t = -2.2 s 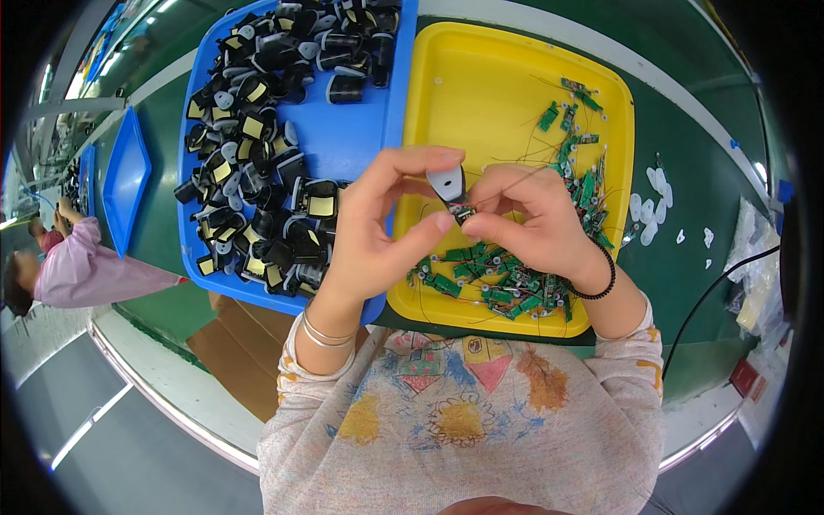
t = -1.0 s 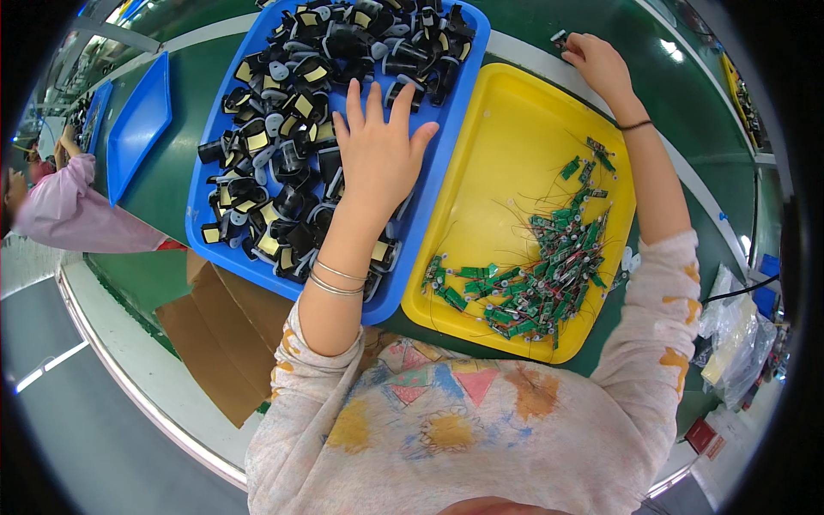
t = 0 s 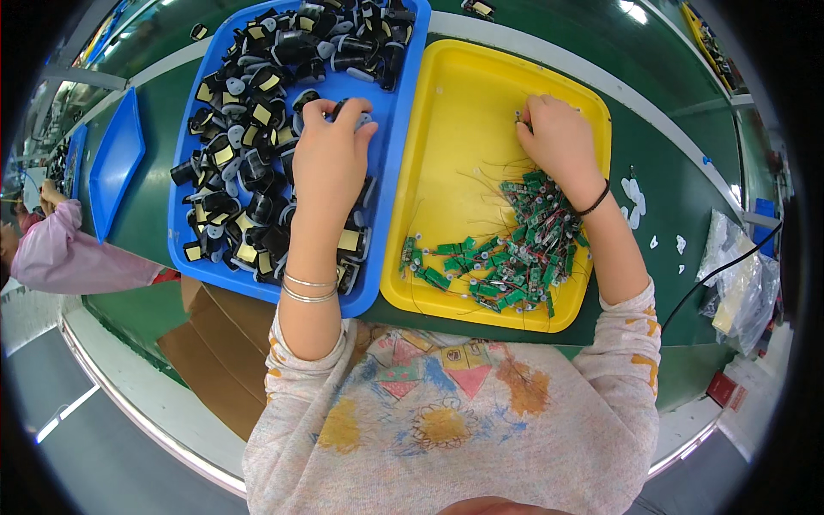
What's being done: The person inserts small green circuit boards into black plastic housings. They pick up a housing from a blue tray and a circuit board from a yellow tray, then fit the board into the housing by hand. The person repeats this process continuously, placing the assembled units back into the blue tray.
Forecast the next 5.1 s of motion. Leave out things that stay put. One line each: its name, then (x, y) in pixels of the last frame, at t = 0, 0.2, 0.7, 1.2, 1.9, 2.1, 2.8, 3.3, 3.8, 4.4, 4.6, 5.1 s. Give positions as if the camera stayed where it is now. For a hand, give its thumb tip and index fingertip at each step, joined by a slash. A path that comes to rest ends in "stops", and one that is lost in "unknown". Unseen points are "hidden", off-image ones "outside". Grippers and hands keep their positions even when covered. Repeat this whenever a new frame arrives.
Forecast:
black housing with grey cap: (350, 115) (428, 123) (488, 172) (487, 157) (483, 152) (482, 152) (484, 161) (482, 168) (463, 180) (455, 159) (455, 166) (464, 172)
green circuit board with wires: (523, 121) (521, 117) (507, 163) (516, 175) (525, 186) (522, 188) (511, 197) (508, 187) (500, 191) (478, 176) (484, 175) (491, 177)
left hand: (365, 129)/(357, 111) (427, 137)/(419, 128) (488, 216)/(483, 180) (485, 205)/(475, 174) (482, 203)/(466, 161) (481, 202)/(467, 162) (469, 202)/(463, 179) (476, 213)/(467, 151) (466, 221)/(457, 163) (467, 205)/(451, 154) (457, 197)/(443, 150) (459, 189)/(454, 146)
right hand: (522, 119)/(533, 115) (523, 126)/(532, 122) (508, 184)/(519, 161) (499, 193)/(518, 179) (497, 191)/(515, 180) (493, 195)/(509, 181) (477, 204)/(491, 195) (487, 205)/(496, 189) (485, 207)/(488, 193) (482, 193)/(478, 178) (483, 194)/(480, 178) (489, 193)/(488, 181)

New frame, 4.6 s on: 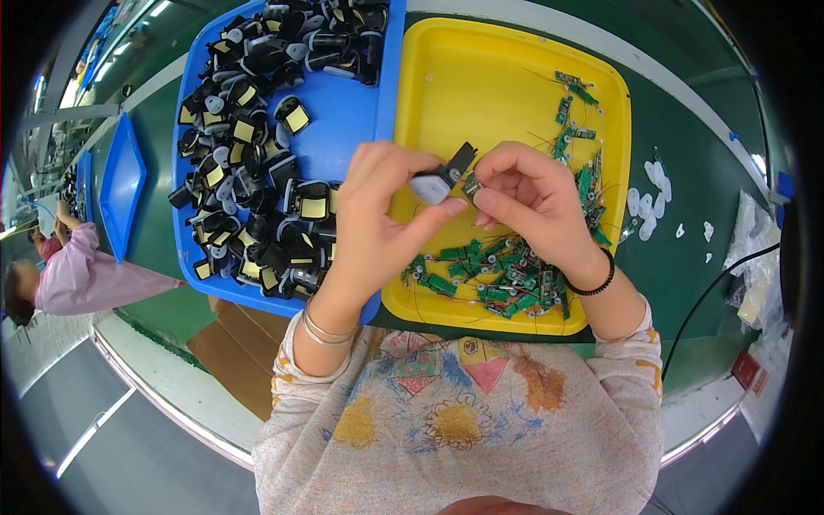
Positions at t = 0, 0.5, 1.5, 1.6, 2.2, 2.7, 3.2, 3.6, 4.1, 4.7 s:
black housing with grey cap: (442, 176) (449, 186) (456, 183) (454, 185) (456, 170) (446, 175) (442, 126) outside outside outside
black housing with grey cap: (294, 117) (294, 117) (294, 117) (294, 117) (294, 117) (294, 117) (294, 117) (299, 111) (309, 99) (357, 149)
green circuit board with wires: (472, 188) (480, 191) (475, 192) (474, 193) (462, 195) (463, 202) (491, 150) hidden hidden hidden
left hand: (452, 204)/(431, 153) (450, 201)/(443, 147) (462, 203)/(443, 148) (461, 206)/(442, 150) (465, 209)/(449, 150) (455, 207)/(448, 138) (421, 154)/(393, 106) (319, 109)/(292, 112) (326, 131)/(295, 100) (347, 148)/(344, 141)
right hand: (480, 201)/(475, 181) (485, 202)/(484, 186) (481, 202)/(480, 188) (480, 204)/(473, 195) (473, 206)/(484, 197) (472, 217)/(480, 202) (504, 158)/(500, 144) outside (566, 103)/(572, 90) (522, 150)/(528, 140)

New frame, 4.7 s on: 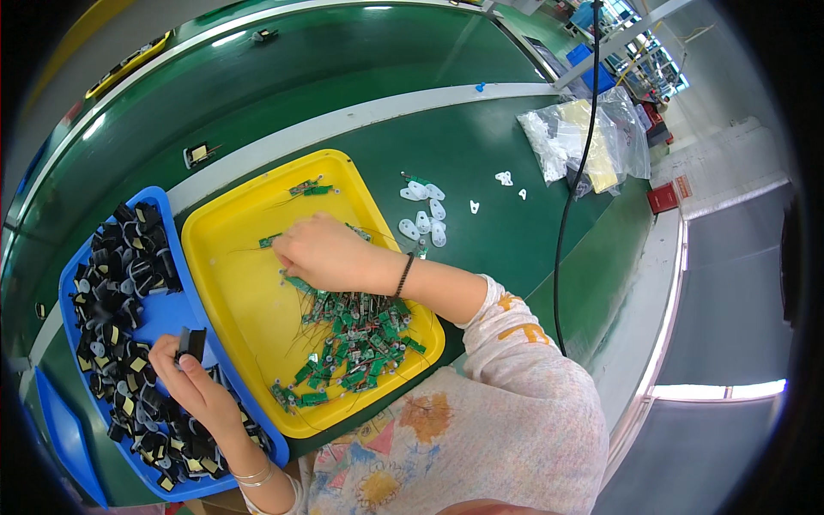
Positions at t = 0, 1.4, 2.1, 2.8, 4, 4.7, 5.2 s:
black housing with grey cap: (191, 348) (235, 323) (236, 323) (243, 317) (240, 324) (234, 350) (231, 355)
green circuit board with wires: hidden (261, 331) (271, 323) (273, 319) hidden hidden hidden
left hand: (183, 351)/(184, 345) (252, 349)/(232, 333) (264, 346)/(239, 331) (266, 332)/(250, 324) (262, 335)/(245, 337) (260, 362)/(219, 334) (257, 361)/(219, 332)
right hand: (299, 268)/(296, 259) (269, 342)/(259, 326) (275, 326)/(264, 315) (281, 318)/(270, 313) (272, 329)/(269, 314) (268, 356)/(270, 343) (266, 355)/(249, 331)

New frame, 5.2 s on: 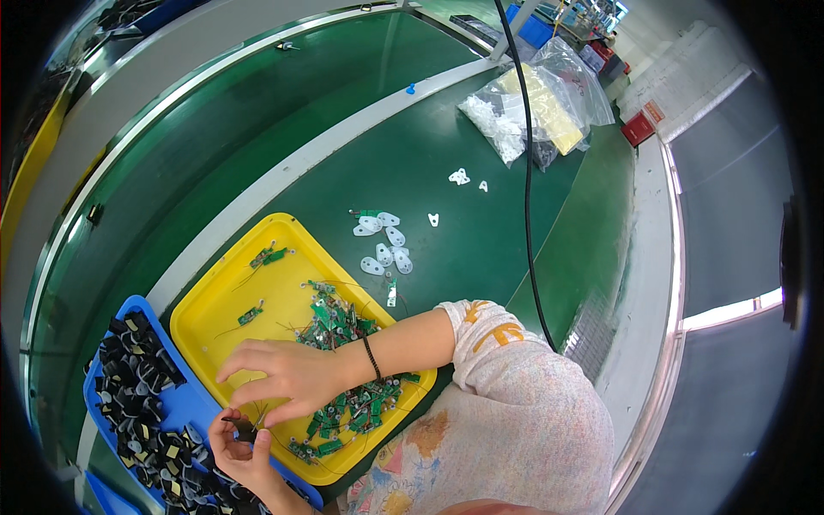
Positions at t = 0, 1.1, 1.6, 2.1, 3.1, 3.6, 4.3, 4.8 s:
black housing with grey cap: (242, 429) (231, 420) (241, 420) (239, 418) (233, 423) (224, 431) stops
green circuit board with wires: hidden (243, 411) (240, 411) (242, 414) (264, 409) (261, 401) (266, 405) (263, 415)
left hand: (266, 428)/(228, 410) (245, 419)/(214, 408) (244, 423)/(217, 403) (250, 420)/(217, 403) (270, 416)/(235, 391) (260, 418)/(232, 394) (267, 415)/(235, 393) (269, 422)/(236, 395)
right hand: (270, 423)/(246, 409) (259, 412)/(254, 406) (256, 414)/(253, 406) (256, 418)/(253, 405) (269, 410)/(274, 409) (264, 402)/(252, 391) (270, 406)/(266, 398) (276, 416)/(273, 406)

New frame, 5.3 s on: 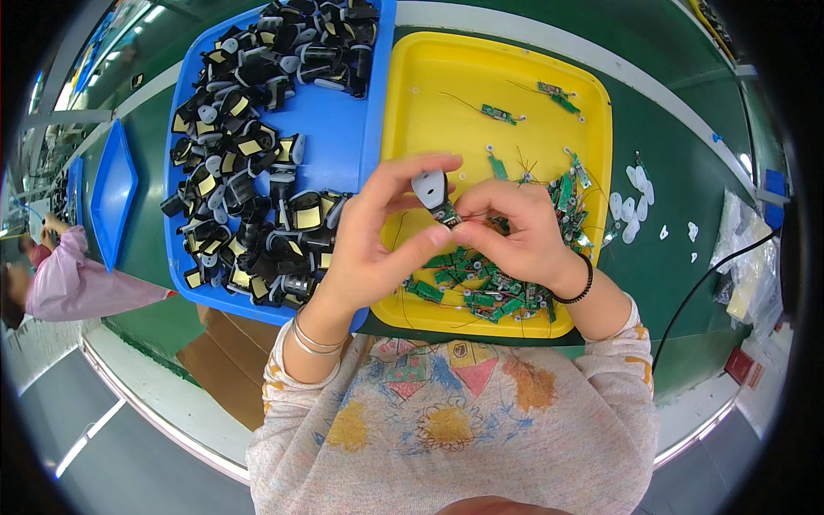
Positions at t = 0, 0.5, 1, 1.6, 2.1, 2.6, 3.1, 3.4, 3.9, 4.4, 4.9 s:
black housing with grey cap: (433, 192) (380, 212) outside outside outside outside hidden hidden hidden hidden hidden
black housing with grey cap: (288, 149) (288, 149) (291, 150) (379, 140) (438, 162) (454, 177) (425, 169) (425, 170) (437, 184) (426, 185) (426, 198)
green circuit board with wires: (498, 115) (498, 115) (498, 115) (500, 115) (507, 122) (476, 206) (459, 203) (459, 200) (471, 221) (487, 215) (466, 206)
left hand: (440, 228)/(441, 159) (455, 231)/(449, 169) (329, 157)/(304, 128) (380, 165)/(336, 127) (434, 199)/(424, 166) (449, 224)/(441, 188) (436, 218)/(417, 189) (432, 217)/(417, 189) (432, 226)/(424, 202) (449, 229)/(420, 200) (453, 227)/(431, 167)
right hand: (455, 233)/(462, 218) (455, 226)/(453, 213) outside (508, 127)/(505, 105) (505, 129)/(512, 122) (479, 218)/(487, 193) (475, 215)/(473, 204) (474, 217)/(470, 203) (457, 233)/(461, 206) (451, 216)/(451, 204) (461, 219)/(455, 201)

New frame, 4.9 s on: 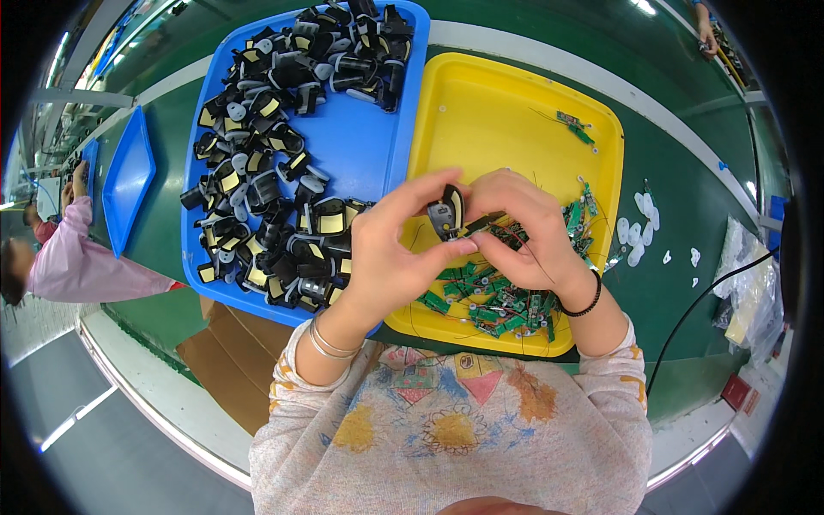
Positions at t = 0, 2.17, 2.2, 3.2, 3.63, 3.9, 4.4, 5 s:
black housing with grey cap: (447, 212) (450, 198) (450, 198) (461, 198) (453, 200) (450, 202) (466, 119) (520, 22)
green circuit board with wires: (484, 223) (479, 206) (479, 207) (473, 208) (466, 222) (464, 225) (475, 145) hidden
left hand: (469, 242)/(453, 184) (457, 223)/(453, 165) (457, 223)/(453, 165) (466, 228)/(464, 166) (448, 224)/(459, 179) (438, 226)/(454, 176) (370, 149)/(312, 102) (345, 160)/(338, 149)
right hand: (478, 235)/(473, 218) (483, 215)/(483, 202) (483, 216)/(483, 202) (477, 225)/(480, 222) (469, 231)/(478, 224) (470, 236)/(480, 227) (492, 149)/(491, 139) (550, 64)/(556, 46)

